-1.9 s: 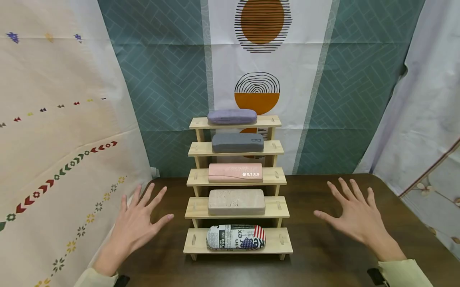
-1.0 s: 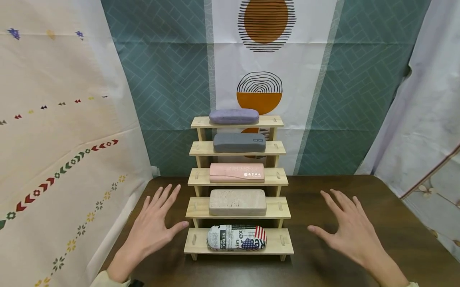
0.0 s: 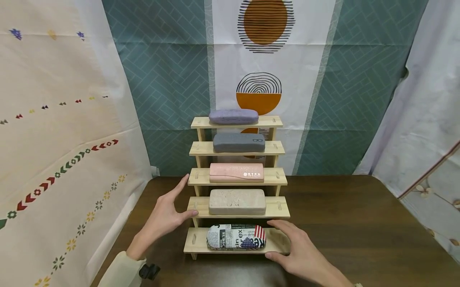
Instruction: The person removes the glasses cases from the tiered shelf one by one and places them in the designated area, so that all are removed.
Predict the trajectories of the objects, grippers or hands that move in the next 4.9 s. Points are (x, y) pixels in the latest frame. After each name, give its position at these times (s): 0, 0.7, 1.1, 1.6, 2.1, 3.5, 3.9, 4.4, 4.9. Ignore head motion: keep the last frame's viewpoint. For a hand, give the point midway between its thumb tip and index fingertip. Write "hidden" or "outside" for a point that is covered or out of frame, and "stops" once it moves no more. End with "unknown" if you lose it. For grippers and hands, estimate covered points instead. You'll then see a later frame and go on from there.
right hand: (264, 238) (255, 238) (253, 238) stops

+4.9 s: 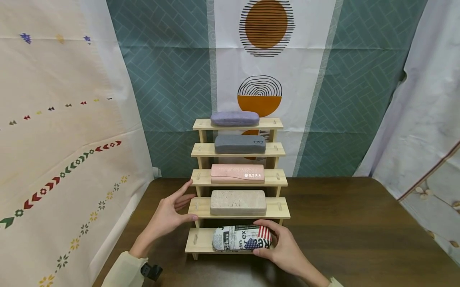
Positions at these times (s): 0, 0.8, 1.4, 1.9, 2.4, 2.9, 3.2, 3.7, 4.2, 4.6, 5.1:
newspaper and flag print glasses case: (242, 238) (250, 239) (288, 228) (321, 211) (332, 203) (331, 197) (330, 197) (326, 197) (323, 192) stops
right hand: (251, 239) (261, 238) (301, 228) (335, 212) (345, 204) (342, 197) (340, 197) (336, 195) (331, 191) stops

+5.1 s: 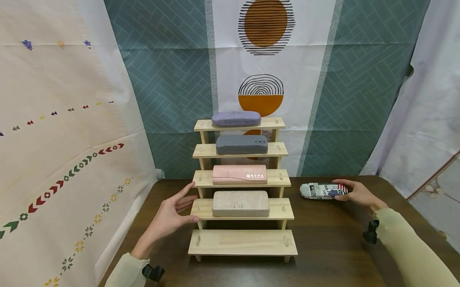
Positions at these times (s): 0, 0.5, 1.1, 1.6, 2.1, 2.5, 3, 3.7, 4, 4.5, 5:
right hand: (332, 190) (331, 191) (331, 191) (333, 192) (333, 189) (325, 199) (304, 209) (267, 203) (261, 202) stops

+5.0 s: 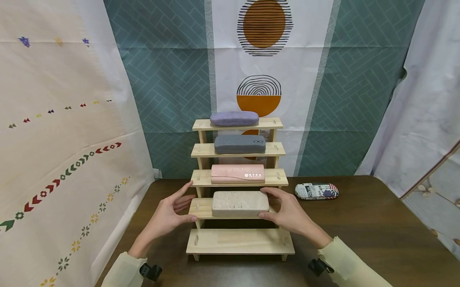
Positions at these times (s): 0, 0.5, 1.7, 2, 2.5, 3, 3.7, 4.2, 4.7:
beige rectangular glasses case: (241, 203) (242, 205) (244, 205) (244, 206) (244, 205) (245, 206) (250, 209) (263, 210) (278, 212)
right hand: (258, 202) (255, 203) (253, 205) (253, 205) (253, 205) (255, 205) (260, 207) (273, 209) (290, 211)

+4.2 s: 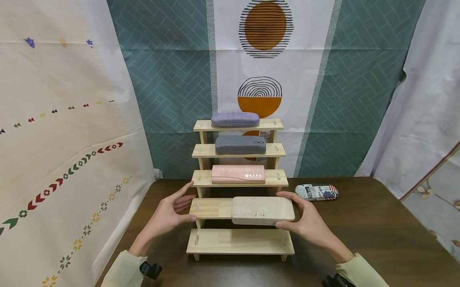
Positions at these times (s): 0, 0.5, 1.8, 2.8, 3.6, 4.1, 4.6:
beige rectangular glasses case: (263, 210) (278, 213) (318, 209) (337, 212) (334, 212) (332, 211) (330, 209)
right hand: (274, 209) (290, 211) (332, 209) (349, 210) (344, 210) (342, 208) (340, 206)

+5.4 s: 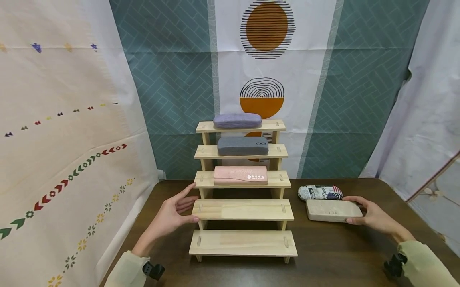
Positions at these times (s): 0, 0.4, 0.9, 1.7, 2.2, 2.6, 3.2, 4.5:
right hand: (343, 209) (341, 209) (343, 210) (344, 208) (344, 208) (344, 207) (346, 206) (298, 194)

